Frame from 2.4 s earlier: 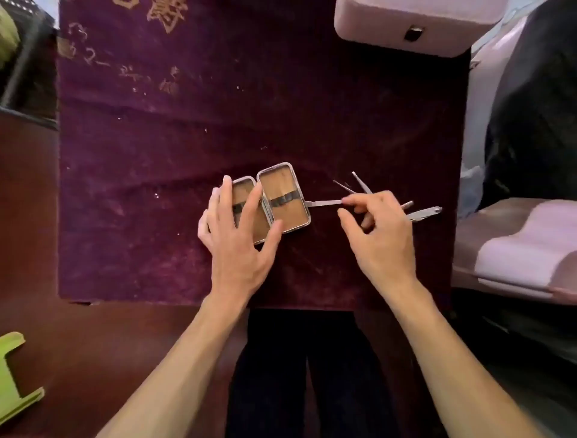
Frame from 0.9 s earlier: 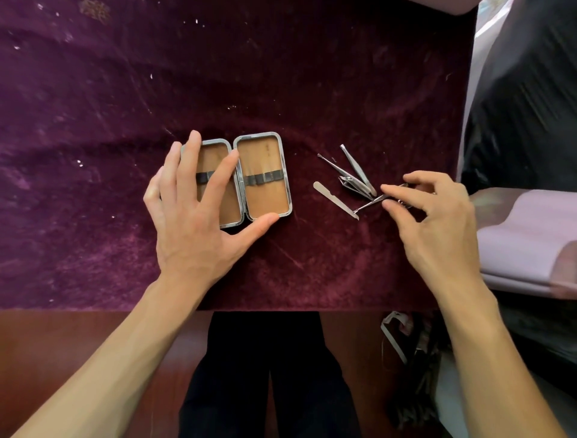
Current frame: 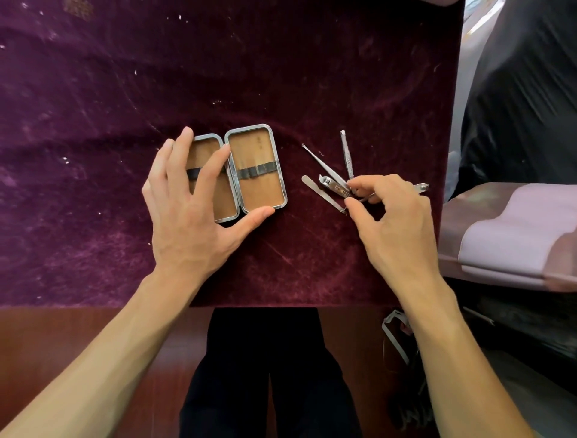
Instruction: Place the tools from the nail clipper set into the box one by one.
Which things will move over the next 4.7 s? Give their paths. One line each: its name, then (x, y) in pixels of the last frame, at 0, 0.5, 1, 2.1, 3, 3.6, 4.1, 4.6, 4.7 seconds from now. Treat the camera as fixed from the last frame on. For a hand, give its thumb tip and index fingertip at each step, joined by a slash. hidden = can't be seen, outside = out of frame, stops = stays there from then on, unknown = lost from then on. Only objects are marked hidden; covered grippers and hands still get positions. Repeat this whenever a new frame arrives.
thin metal ear pick: (326, 168) (323, 166) (325, 163) (283, 205) (277, 177) (274, 173) (273, 166) stops
left hand: (267, 203)/(218, 148) (268, 203)/(218, 149) (268, 202)/(230, 143) (265, 199)/(231, 146) (248, 194)/(232, 149) stops
right hand: (351, 203)/(350, 185) (343, 176)/(339, 162) (342, 179)/(337, 170) (292, 227)/(289, 231) (285, 197)/(300, 213) (286, 198)/(298, 215) (283, 193)/(295, 210) (285, 191)/(295, 209) (287, 187)/(296, 206)

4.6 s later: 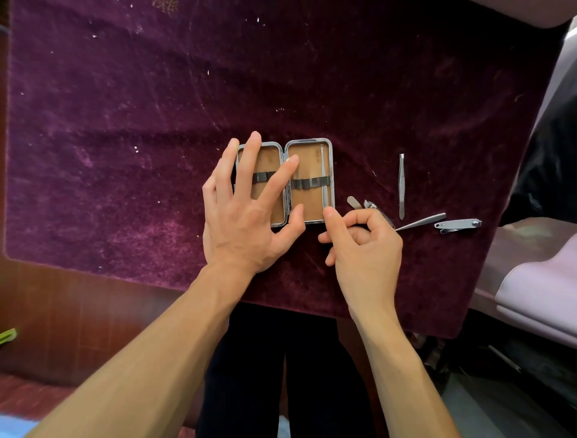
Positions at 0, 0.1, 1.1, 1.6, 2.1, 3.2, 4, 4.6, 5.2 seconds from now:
thin metal pick with bent tip: (421, 222) (421, 222) (416, 224) (413, 225) (412, 227) (396, 215) (322, 223) (319, 221) (315, 214)
slanted nail clipper: (371, 206) (371, 206) (376, 177) stops
right hand: (332, 207)/(338, 225) (335, 204)/(340, 223) (384, 183)/(389, 174) (416, 230)/(417, 215) (414, 230)/(414, 215) (407, 222)/(410, 223) (326, 235)/(327, 264) (318, 234)/(321, 271) (314, 223)/(315, 255)

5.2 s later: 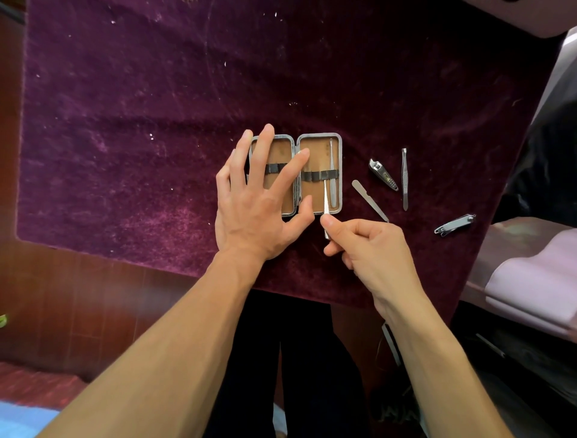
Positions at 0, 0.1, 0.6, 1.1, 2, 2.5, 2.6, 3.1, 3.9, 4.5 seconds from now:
thin metal pick with bent tip: (325, 205) (325, 203) (324, 185) (324, 180) (324, 175) stops
flat metal nail file knife: (370, 200) (370, 200) (370, 200) (370, 200) (370, 200) (370, 200) (370, 200) (369, 198) (366, 187) (331, 212)
right hand: (324, 214)/(324, 244) (322, 210)/(320, 236) (328, 198)/(323, 220) (328, 207)/(324, 226) (330, 199)/(325, 226) (406, 200)/(426, 186) (404, 202)/(422, 187) (363, 201)/(370, 185) (371, 189)/(369, 166) (346, 231)/(350, 230)

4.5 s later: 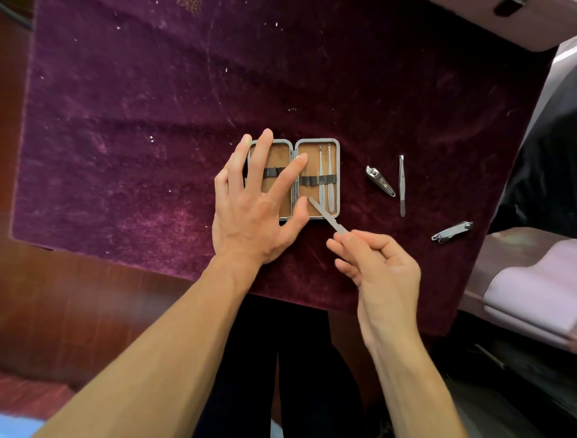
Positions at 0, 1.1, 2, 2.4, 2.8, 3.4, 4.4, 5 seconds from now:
flat metal nail file knife: (328, 217) (316, 196) (313, 180) stops
metal tweezers: (402, 185) (402, 185) (402, 185) (402, 185) (402, 185) (403, 184) (330, 210) (308, 214)
left hand: (297, 195)/(294, 154) (289, 191)/(279, 144) (289, 192)/(278, 144) (290, 192)/(278, 143) (290, 192)/(278, 143) (289, 191)/(278, 143) (282, 189)/(278, 143) (283, 189)/(278, 144)
right hand: (342, 235)/(347, 235) (321, 219)/(336, 228) (319, 202)/(338, 214) (318, 199)/(340, 212) (316, 198)/(340, 211) (412, 203)/(423, 192) (330, 229)/(326, 232) (314, 229)/(310, 232)

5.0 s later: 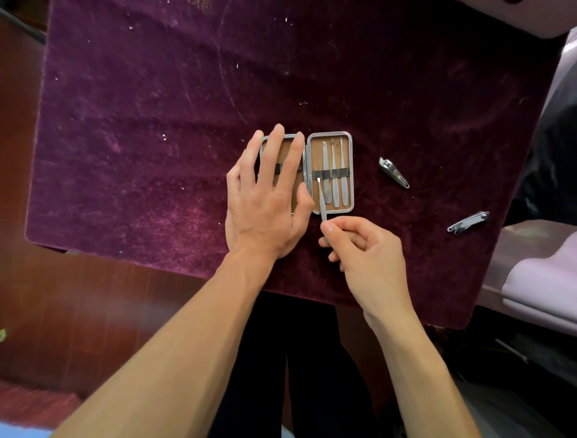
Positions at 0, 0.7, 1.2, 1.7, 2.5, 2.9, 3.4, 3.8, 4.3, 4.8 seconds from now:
metal tweezers: (323, 207) (318, 183) (318, 173) stops
slanted nail clipper: (394, 172) (394, 172) (394, 172) (394, 172) (394, 172) (394, 172) (394, 172) (394, 172) (387, 172) (345, 190)
straight silver nail clipper: (469, 222) (469, 222) (469, 222) (469, 222) (469, 222) (469, 222) (475, 221) (405, 206) (379, 226) (379, 226)
left hand: (296, 183)/(290, 138) (296, 184)/(290, 138) (297, 184)/(290, 139) (296, 184)/(290, 137) (296, 184)/(290, 137) (297, 185)/(290, 138) (298, 179)/(292, 138) (299, 180)/(287, 134) (290, 183)/(280, 135) (302, 188)/(321, 169)
right hand: (328, 223)/(324, 225) (319, 194)/(358, 199) (322, 189)/(344, 163) (320, 202)/(321, 149) (325, 207)/(328, 160) (333, 192)/(339, 149) (462, 215)/(493, 214) (400, 220)/(415, 195) (382, 173)/(386, 156) (342, 192)/(350, 181)

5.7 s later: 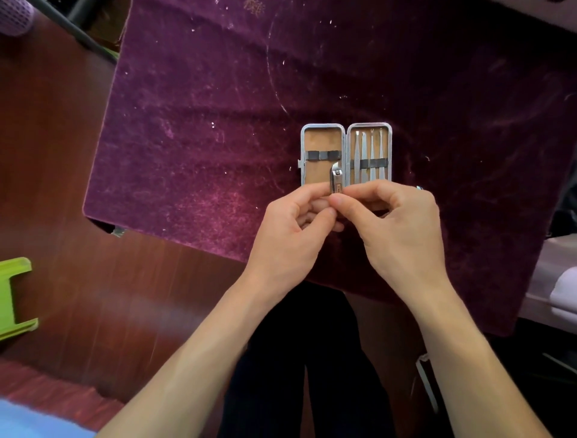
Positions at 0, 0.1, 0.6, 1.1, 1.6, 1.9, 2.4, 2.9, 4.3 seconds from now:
slanted nail clipper: (337, 182) (334, 184) (343, 177) (347, 181) (349, 169) (342, 165) (333, 146) (317, 113) (318, 130)
left hand: (331, 210)/(344, 187) (331, 204)/(345, 186) (329, 190)/(339, 191) (333, 195)/(341, 197) (336, 188)/(347, 184) (331, 186)/(344, 183) (326, 169)/(334, 161) (325, 198)/(288, 151) (324, 196)/(289, 152)
right hand: (335, 193)/(336, 192) (337, 195)/(337, 197) (358, 183)/(369, 162) (367, 150)/(361, 134) (365, 143)/(363, 140) (359, 140)/(357, 137) (345, 112)/(336, 107) (322, 80)/(313, 81) (327, 97)/(319, 99)

